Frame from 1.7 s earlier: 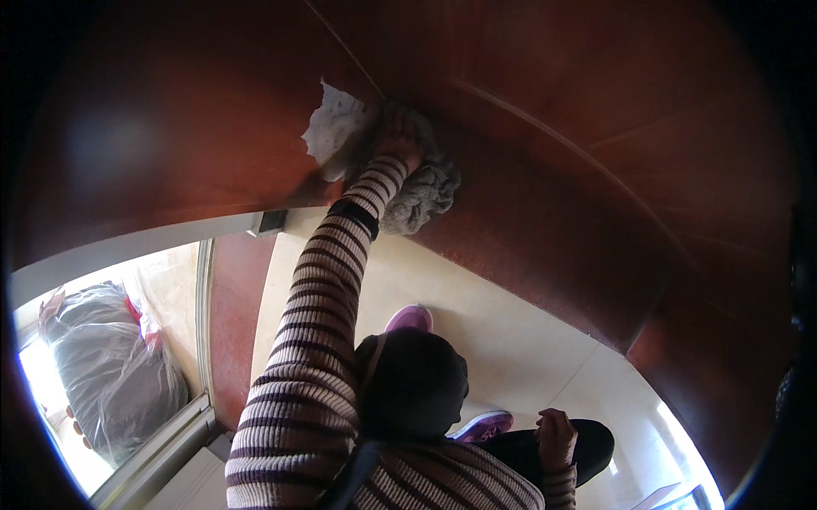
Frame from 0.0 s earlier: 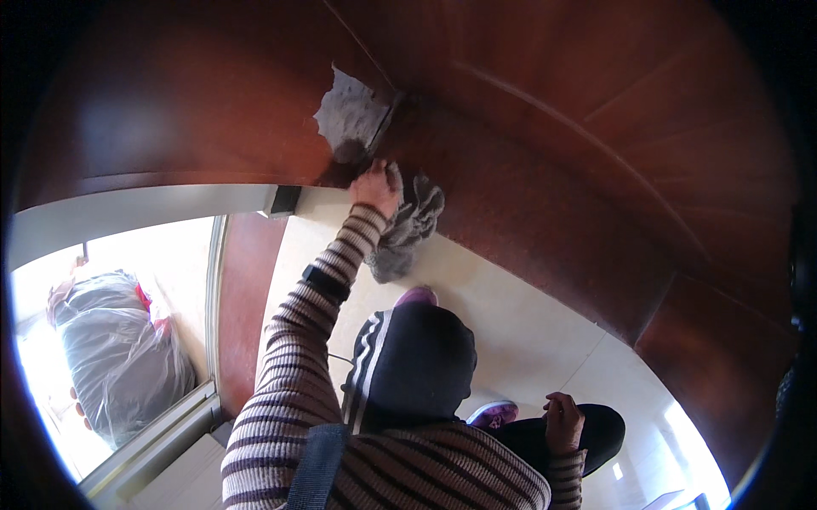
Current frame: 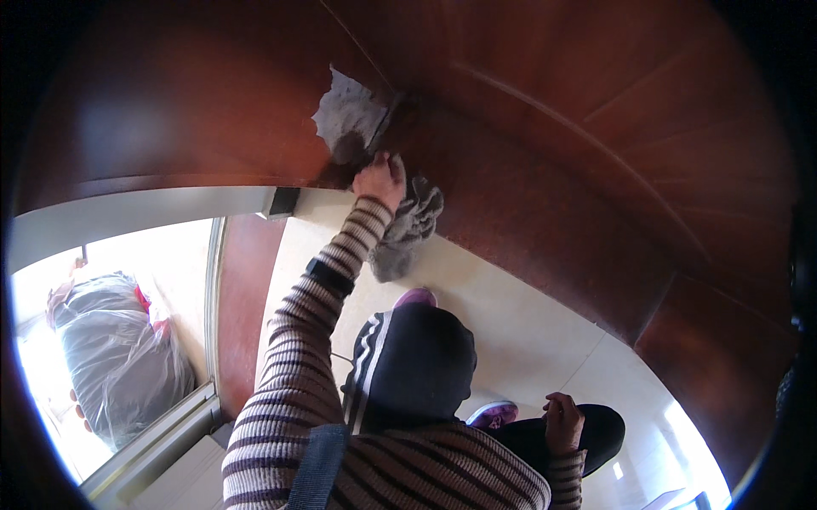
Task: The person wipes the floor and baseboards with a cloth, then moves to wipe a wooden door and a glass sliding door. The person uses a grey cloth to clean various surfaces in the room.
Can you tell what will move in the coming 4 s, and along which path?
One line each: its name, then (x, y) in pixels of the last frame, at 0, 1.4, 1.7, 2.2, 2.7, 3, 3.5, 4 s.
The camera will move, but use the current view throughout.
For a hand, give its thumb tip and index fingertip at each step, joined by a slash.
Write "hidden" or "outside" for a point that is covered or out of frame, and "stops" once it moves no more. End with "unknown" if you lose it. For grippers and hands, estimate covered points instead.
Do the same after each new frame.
grey cleaning cloth: (407, 222) (433, 171) (433, 177) (437, 177) (434, 176) (426, 188) (406, 228) (536, 226)
left hand: (391, 167)/(383, 160) (419, 116)/(417, 107) (418, 116)/(416, 110) (422, 125)/(419, 117) (416, 111)/(415, 111) (398, 162)/(393, 159) (365, 192)/(359, 182) (562, 205)/(563, 185)
right hand: (554, 403)/(549, 401) (553, 401)/(548, 398) (548, 399)/(543, 396) (547, 393)/(543, 391) (547, 396)/(542, 392) (544, 403)/(540, 398) (544, 412)/(541, 406) (552, 433)/(554, 425)

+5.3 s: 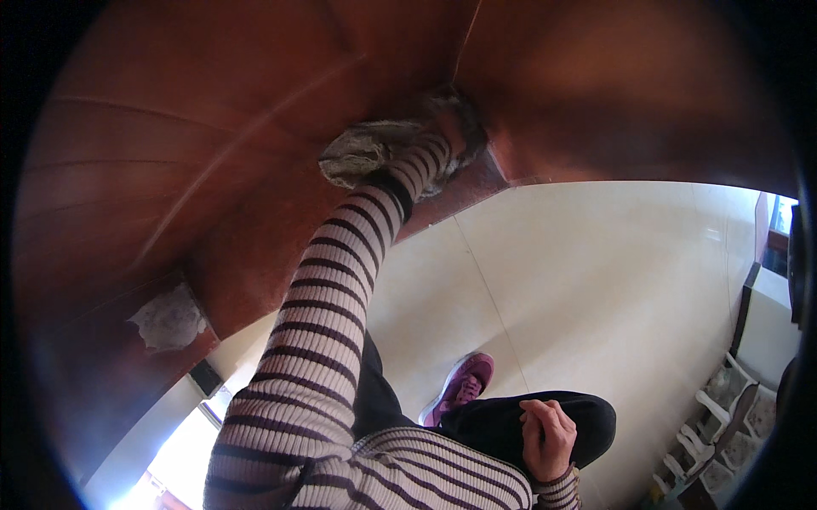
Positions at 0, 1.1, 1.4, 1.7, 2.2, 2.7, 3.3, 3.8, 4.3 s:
grey cleaning cloth: (383, 147) (400, 152) (406, 182) (405, 178) (445, 226) (449, 276) (345, 216) (250, 231) (383, 269)
left hand: (462, 134)/(457, 113) (472, 154)/(472, 140) (459, 222)/(471, 206) (408, 170)/(411, 132) (448, 242)/(464, 219) (472, 271)/(488, 240) (335, 184)/(331, 173) (225, 218)/(226, 216) (367, 254)/(361, 216)
right hand: (535, 414)/(528, 405) (504, 404)/(501, 391) (480, 409)/(471, 398) (457, 411)/(448, 398) (438, 397)/(427, 385) (420, 410)/(409, 404) (428, 475)/(419, 467) (432, 500)/(421, 495) outside

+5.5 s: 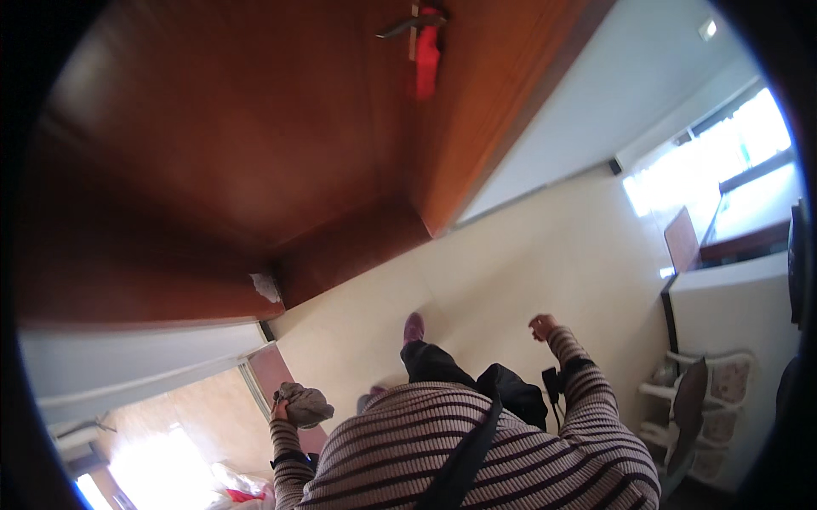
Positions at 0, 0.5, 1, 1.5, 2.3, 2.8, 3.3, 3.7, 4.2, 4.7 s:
grey cleaning cloth: (304, 405) (341, 454) (355, 490) (289, 425) (382, 394) (479, 238) (506, 180) (534, 212) (507, 251) (493, 268)
left hand: (284, 397)/(284, 392) (323, 455)/(316, 445) (349, 490)/(340, 482) (286, 449)/(264, 420) (377, 411)/(345, 381) (333, 408)/(329, 404) (335, 386)/(334, 381) (331, 387)/(332, 384) (348, 357)/(350, 347) (557, 390)/(564, 388)
right hand: (529, 322)/(525, 326) (497, 322)/(493, 326) (463, 331)/(460, 332) (333, 415)/(309, 380) (385, 404)/(368, 373) (473, 235)/(478, 218) (517, 173)/(519, 158) (545, 207)/(540, 192) (506, 239)/(505, 231) (490, 258)/(496, 250)

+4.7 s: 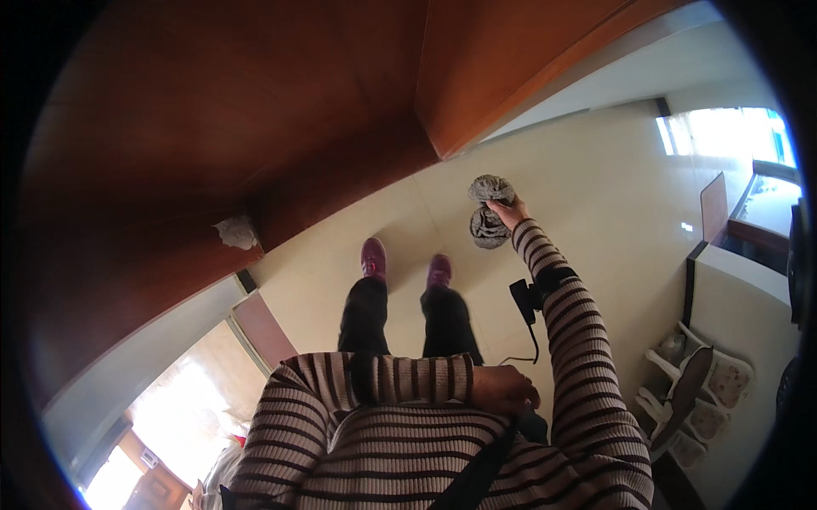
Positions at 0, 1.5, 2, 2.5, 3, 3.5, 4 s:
grey cleaning cloth: (490, 210) (451, 191) (448, 161) (431, 156) (416, 118) (426, 138) (502, 189)
left hand: (524, 411)/(537, 405) (479, 296)/(486, 302) (478, 271)/(486, 276) (471, 252)/(475, 253) (418, 228)/(423, 227) (410, 221)/(417, 220) (422, 206)/(429, 208)
right hand: (486, 199)/(496, 188) (459, 182)/(456, 178) (461, 159)/(462, 156) (442, 146)/(443, 144) (412, 107)/(425, 102) (430, 131)/(438, 132) (500, 176)/(508, 176)

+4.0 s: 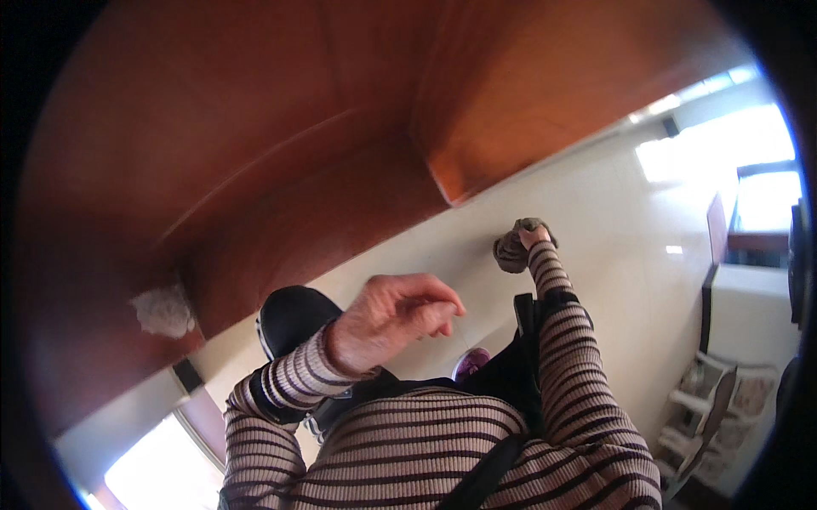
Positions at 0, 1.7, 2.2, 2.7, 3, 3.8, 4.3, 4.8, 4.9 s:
grey cleaning cloth: (517, 245) (479, 269) (554, 323) (692, 336) (719, 307) hidden hidden hidden hidden
left hand: (444, 311)/(458, 313) (435, 284)/(436, 294) (442, 335)/(440, 341) (392, 317)/(383, 322) (360, 410)/(359, 413) (252, 466)/(259, 469) outside outside outside
right hand: (515, 227)/(522, 227) (478, 255)/(474, 240) (572, 313)/(560, 292) (705, 323)/(707, 299) (732, 311)/(729, 276) unknown

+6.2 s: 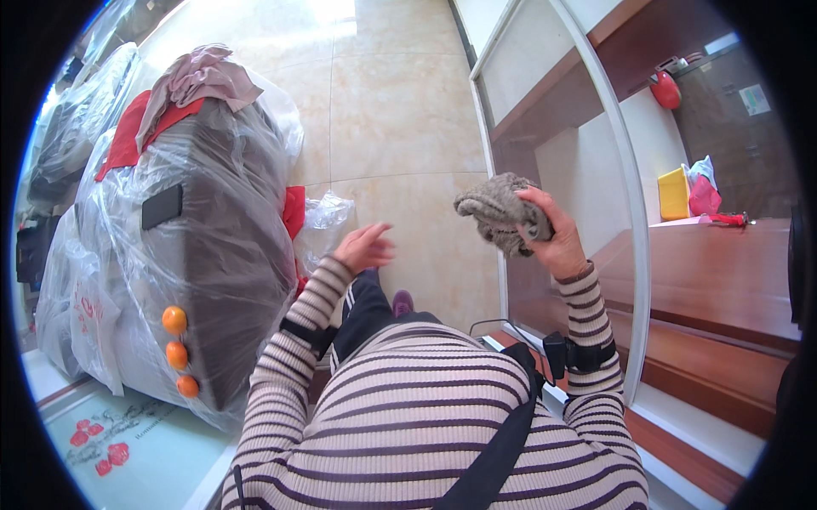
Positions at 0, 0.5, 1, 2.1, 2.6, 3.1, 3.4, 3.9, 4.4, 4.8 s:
grey cleaning cloth: (504, 214) (451, 159) (488, 141) (546, 156) (543, 148) (494, 131) (498, 164) (514, 200) (533, 140) (533, 153)
left hand: (378, 225)/(389, 227) (437, 143)/(464, 153) (436, 113)/(461, 123) (486, 168)/(487, 160) (503, 153)/(511, 159) (495, 131)/(503, 135) (439, 173)/(447, 172) (400, 216)/(406, 215) (468, 193)/(470, 162) (470, 156)/(475, 162)
right hand: (524, 231)/(521, 199) (470, 192)/(463, 159) (565, 145)/(564, 143) (617, 141)/(610, 136) (595, 132)/(589, 128) (508, 137)/(509, 138) (569, 159)/(562, 158) (605, 183)/(596, 184) (596, 103)/(579, 97) (603, 140)/(591, 139)

